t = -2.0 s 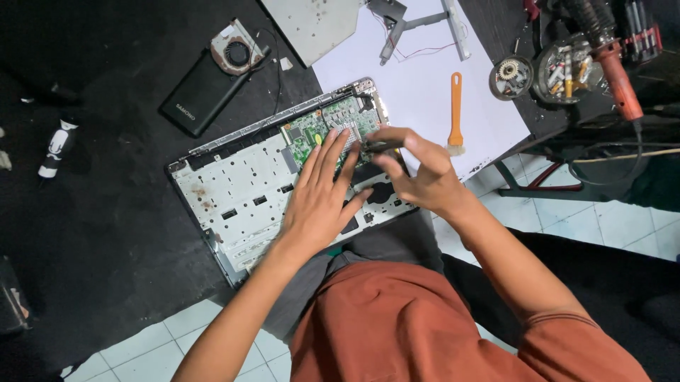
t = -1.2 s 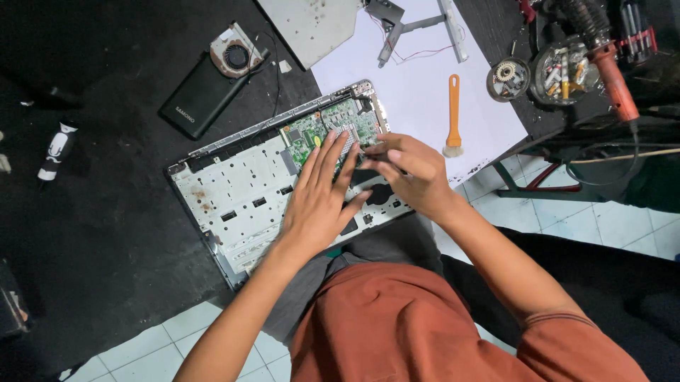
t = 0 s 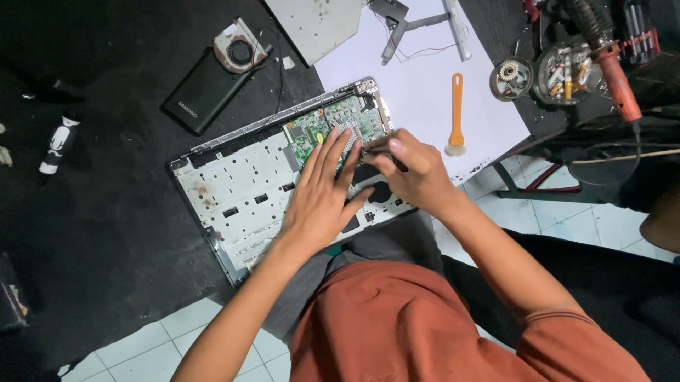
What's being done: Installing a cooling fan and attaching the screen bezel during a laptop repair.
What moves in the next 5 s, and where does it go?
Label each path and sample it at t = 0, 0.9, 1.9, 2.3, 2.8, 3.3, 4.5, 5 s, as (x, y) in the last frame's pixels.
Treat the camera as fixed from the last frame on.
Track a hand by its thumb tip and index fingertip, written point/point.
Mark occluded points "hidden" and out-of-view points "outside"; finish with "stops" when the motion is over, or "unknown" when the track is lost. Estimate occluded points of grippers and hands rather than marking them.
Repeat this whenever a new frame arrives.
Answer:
black precision screwdriver: (379, 150) (386, 148) (392, 128) outside outside (476, 142) (469, 265) (463, 246)
left hand: (375, 188)/(360, 142) (372, 187)/(359, 139) (373, 188)/(359, 140) (374, 191)/(359, 141) (371, 191)/(361, 142) (372, 216)/(353, 178) (341, 235)/(352, 230) (339, 219)/(356, 198)
right hand: (372, 154)/(386, 135) (378, 154)/(398, 134) (381, 131)/(412, 97) (335, 14)/outside (328, 13)/outside (435, 150)/(586, 94) (424, 270)/(406, 239) (421, 247)/(418, 216)

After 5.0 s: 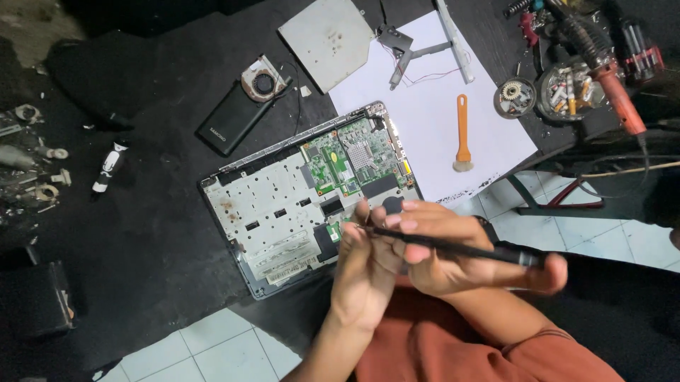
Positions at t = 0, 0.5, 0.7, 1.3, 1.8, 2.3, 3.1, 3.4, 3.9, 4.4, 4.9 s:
black precision screwdriver: (457, 247) (378, 111) (365, 120) (366, 123) (426, 209) (446, 235) (430, 229) (404, 133) (360, 123) (349, 129) (357, 127)
left hand: (347, 227)/(363, 207) (383, 206)/(365, 162) (382, 205)/(365, 161) (380, 205)/(366, 163) (349, 214)/(343, 197) (344, 233)/(357, 236) (340, 215)/(362, 205) (362, 197)/(358, 172) (378, 204)/(364, 163) stops
right hand: (418, 248)/(416, 221) (363, 123)/(406, 82) (357, 131)/(382, 90) (356, 133)/(385, 95) (385, 214)/(387, 196) (409, 242)/(402, 224) (403, 229)/(385, 209) (372, 144)/(436, 108) (354, 134)/(373, 93) (345, 144)/(343, 110) (351, 141)/(359, 102)

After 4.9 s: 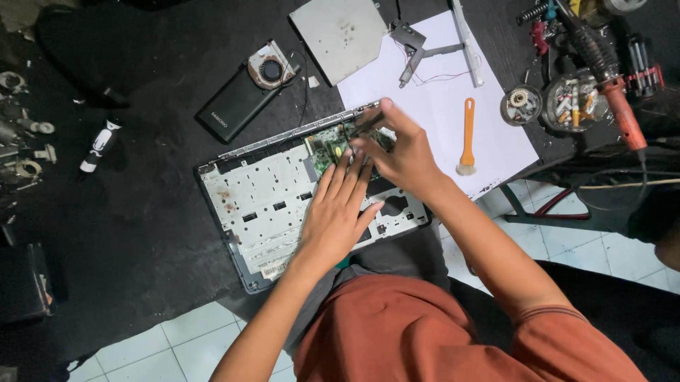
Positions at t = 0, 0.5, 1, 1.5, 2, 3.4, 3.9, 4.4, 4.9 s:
black precision screwdriver: (370, 123) (360, 128) (363, 123) (360, 126) (363, 129) (421, 159) (414, 149) (411, 135) (411, 133)
silver cooling fan: (270, 67) (270, 67) (270, 67) (270, 67) (270, 67) (270, 67) (270, 67) (270, 67) (287, 75)
partly disassembled laptop: (312, 195) (312, 195) (312, 195) (312, 195) (312, 195) (317, 191) (310, 182) (304, 162) (304, 165)
left hand: (383, 202)/(373, 161) (383, 204)/(372, 167) (383, 203)/(372, 165) (384, 203)/(373, 166) (384, 202)/(373, 165) (319, 242)/(301, 201) (313, 230)/(294, 189) (299, 217)/(287, 173) (295, 107)/(279, 55)
right hand: (362, 137)/(376, 98) (355, 138)/(363, 108) (354, 136)/(366, 98) (356, 138)/(362, 102) (358, 136)/(363, 109) (386, 186)/(396, 153) (380, 173)/(389, 142) (376, 161)/(385, 130) (375, 158)/(383, 134)

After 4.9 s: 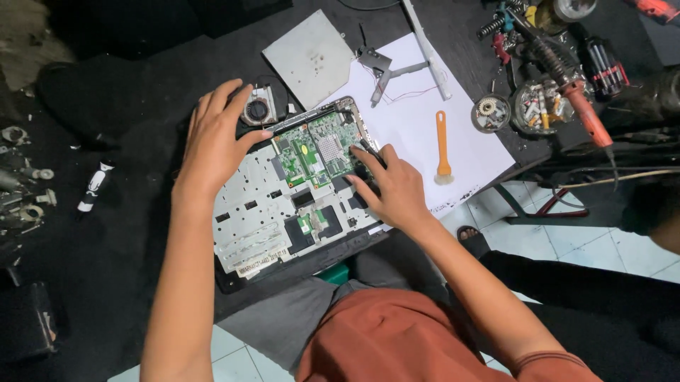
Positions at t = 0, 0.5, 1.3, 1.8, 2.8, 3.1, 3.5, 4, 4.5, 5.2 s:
black precision screwdriver: (373, 152) (373, 153) (400, 123) (374, 144) stops
silver cooling fan: (257, 108) (252, 111) (219, 168) (239, 202) (268, 210) stops
left hand: (268, 137)/(249, 91) (263, 133)/(238, 90) (203, 174)/(196, 161) (227, 207)/(219, 190) (254, 210)/(250, 202) stops
right hand: (350, 177)/(355, 153) (351, 176)/(355, 153) (393, 141)/(379, 130) (369, 134)/(367, 108) (366, 161)/(365, 162) (346, 169)/(345, 164) (339, 176)/(335, 171) (336, 181)/(332, 177) stops

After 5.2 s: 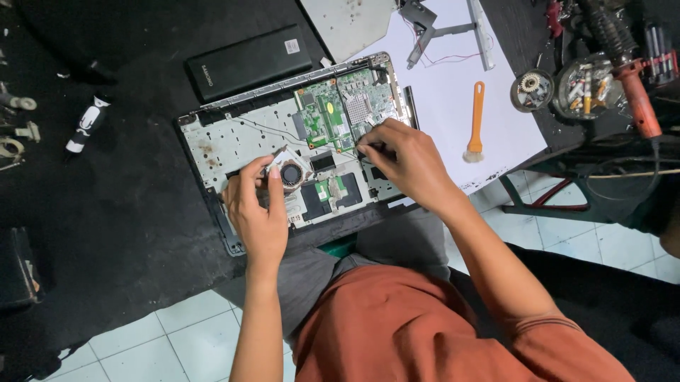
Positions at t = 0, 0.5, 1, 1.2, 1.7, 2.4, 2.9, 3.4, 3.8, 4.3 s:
silver cooling fan: (290, 172) (289, 173) (290, 171) (290, 170) (289, 171) (289, 171) (281, 173) (430, 159) (463, 118) (463, 122)
orange cleaning brush: (477, 121) (477, 121) (477, 121) (477, 121) (477, 121) (477, 121) (477, 121) (477, 121) (499, 104) (500, 123)
left hand: (273, 170)/(271, 161) (272, 170)/(270, 161) (273, 171)/(271, 162) (273, 170)/(271, 161) (272, 169)/(271, 160) (272, 169)/(270, 160) (264, 178)/(259, 163) (321, 226)/(313, 198) (260, 258)/(211, 237) (227, 252)/(221, 241)
right hand: (361, 147)/(361, 143) (362, 145)/(360, 141) (361, 145)/(359, 139) (360, 145)/(359, 140) (361, 145)/(360, 140) (361, 146)/(362, 141) (389, 162)/(388, 149) (437, 169)/(435, 146) (476, 123)/(493, 100) (376, 210)/(380, 192)

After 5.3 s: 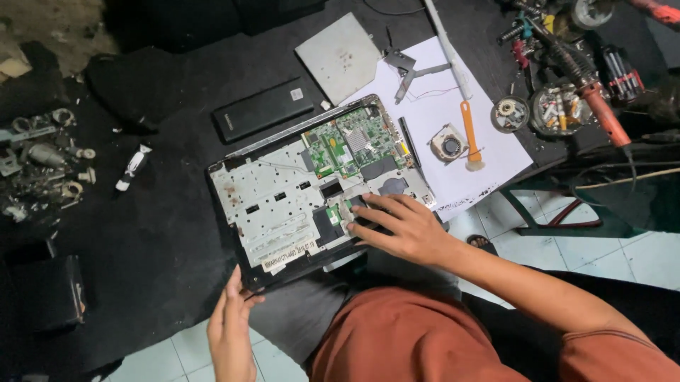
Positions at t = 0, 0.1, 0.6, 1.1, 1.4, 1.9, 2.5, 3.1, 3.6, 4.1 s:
partly disassembled laptop: (321, 191) (323, 192) (327, 201) (327, 200) (313, 181) (308, 151) stops
long silver hinge cover strip: (448, 49) (448, 49) (448, 49) (448, 49) (448, 49) (448, 49) (448, 49) (448, 49) (448, 49) (441, 15)
left hand: (233, 289)/(237, 270) (243, 297)/(241, 278) (334, 272)/(327, 252) (350, 243)/(331, 244) (344, 241)/(335, 208) stops
right hand: (356, 238)/(351, 226) (356, 238)/(350, 227) (349, 251)/(347, 242) (345, 241)/(341, 227) (308, 125)/(318, 121) unknown

